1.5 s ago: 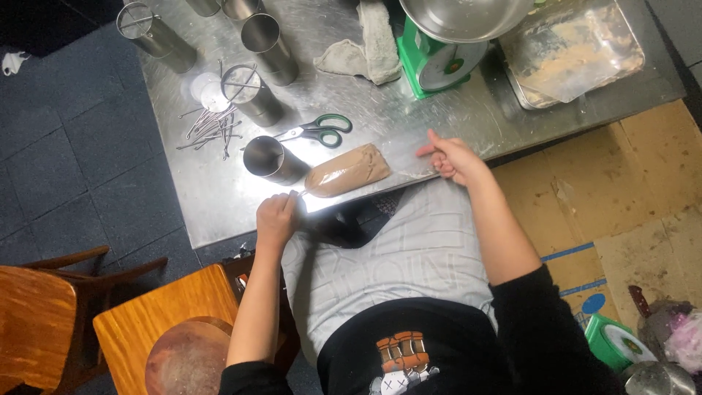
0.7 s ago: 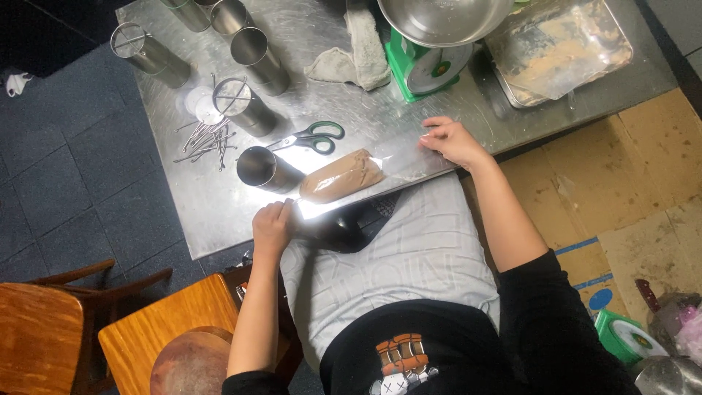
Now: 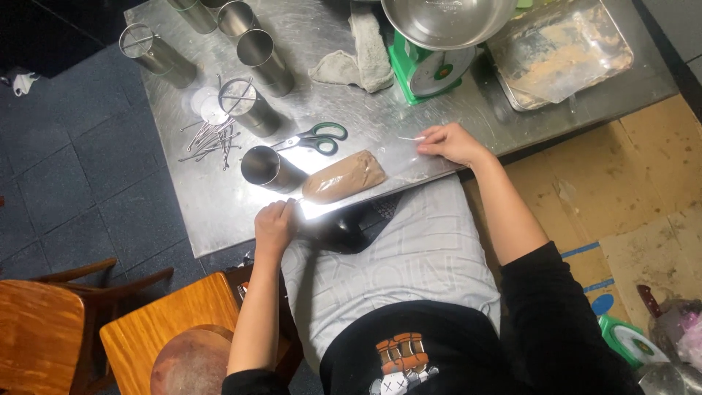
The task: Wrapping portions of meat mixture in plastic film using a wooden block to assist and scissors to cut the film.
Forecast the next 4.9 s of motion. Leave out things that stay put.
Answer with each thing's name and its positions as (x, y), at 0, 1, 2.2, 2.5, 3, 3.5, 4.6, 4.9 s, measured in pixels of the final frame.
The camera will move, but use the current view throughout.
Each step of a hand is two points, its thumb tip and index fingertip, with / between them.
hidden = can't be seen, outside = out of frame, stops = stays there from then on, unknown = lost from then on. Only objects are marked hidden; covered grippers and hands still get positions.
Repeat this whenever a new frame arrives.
left hand: (288, 208)/(292, 203) (293, 210)/(293, 207) (335, 188)/(332, 180) (339, 186)/(332, 177) (330, 181)/(325, 176) (326, 182)/(324, 181) (324, 189)/(328, 191) (334, 192)/(331, 189)
right hand: (417, 153)/(417, 147) (409, 147)/(413, 144) (355, 185)/(343, 166) (344, 172)/(339, 168) (334, 172)/(333, 166) (337, 174)/(341, 174) (365, 174)/(365, 176) (373, 169)/(375, 174)

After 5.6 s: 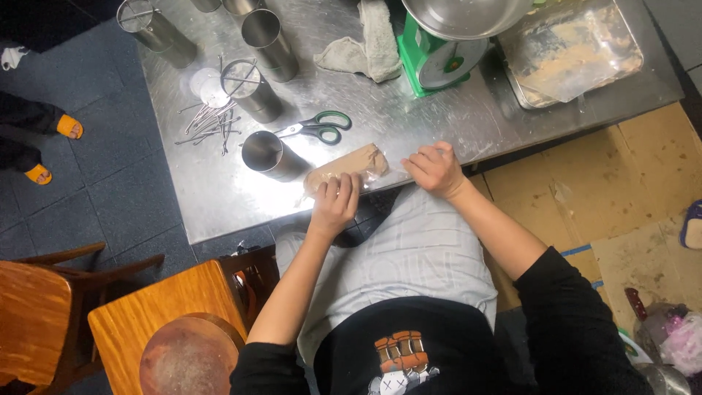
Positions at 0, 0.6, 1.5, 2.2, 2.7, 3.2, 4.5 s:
left hand: (353, 179)/(353, 174) (351, 179)/(353, 179) (342, 192)/(343, 189) (303, 210)/(303, 193) (305, 196)/(302, 197) (304, 191)/(298, 189) (308, 212)/(306, 213)
right hand: (402, 158)/(408, 166) (394, 158)/(397, 163) (459, 146)/(442, 133) (344, 207)/(330, 180) (344, 205)/(328, 180) (345, 204)/(329, 182) (308, 199)/(309, 198)

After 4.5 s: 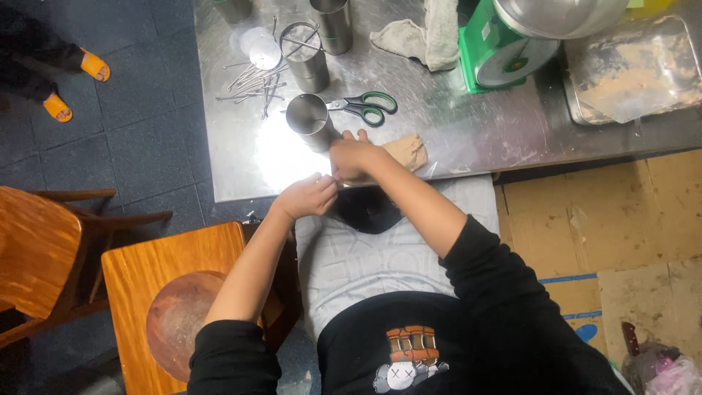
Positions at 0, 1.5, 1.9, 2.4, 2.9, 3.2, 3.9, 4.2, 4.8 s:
meat mixture roll in clear plastic film: (382, 159) (383, 163) (382, 162) (383, 162) (384, 163) (384, 162) (387, 159) (385, 154) (374, 138)
left hand: (336, 191)/(333, 191) (332, 188)/(330, 187) (342, 187)/(333, 172) (335, 188)/(335, 190) (333, 188)/(330, 185) (332, 183)/(330, 185) (338, 184)/(332, 179) (330, 176)/(328, 174) (318, 155)/(316, 158)
right hand: (337, 178)/(337, 177) (340, 182)/(343, 179) (337, 178)/(340, 174) (335, 181)/(343, 180) (339, 179)/(338, 171) (341, 176)/(340, 170) (335, 178)/(335, 168) (340, 174)/(333, 155) (380, 143)/(372, 128)

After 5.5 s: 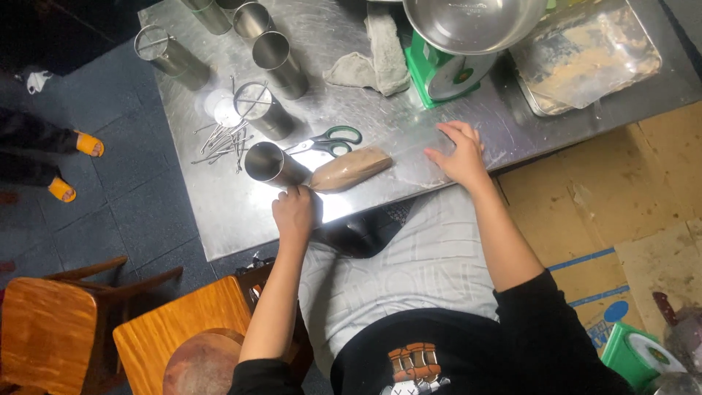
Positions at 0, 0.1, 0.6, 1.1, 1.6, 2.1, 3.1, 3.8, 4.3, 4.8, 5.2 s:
right hand: (425, 154)/(436, 130) (425, 141)/(428, 135) (435, 148)/(437, 124) (436, 139)/(436, 125) (433, 133)/(420, 130) (424, 140)/(410, 125) (378, 145)/(369, 138) (344, 153)/(342, 152) (334, 157)/(340, 159) (389, 114)/(392, 122) (431, 137)/(433, 132)

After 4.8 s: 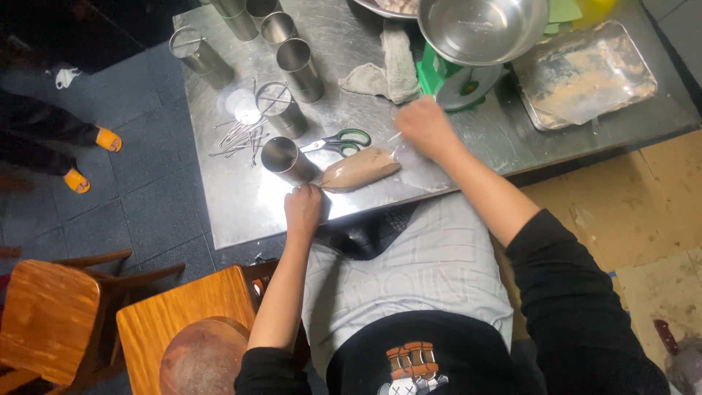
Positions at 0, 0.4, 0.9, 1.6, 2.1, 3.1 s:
left hand: (310, 192)/(311, 193) (311, 192)/(310, 193) (311, 193)/(309, 191) (314, 193)/(312, 190) (313, 197)/(313, 192) (304, 226)/(302, 218)
right hand: (403, 119)/(405, 126) (442, 144)/(443, 140) (454, 137)/(460, 141) (372, 151)/(375, 156) (436, 200)/(439, 196) (344, 197)/(346, 195)

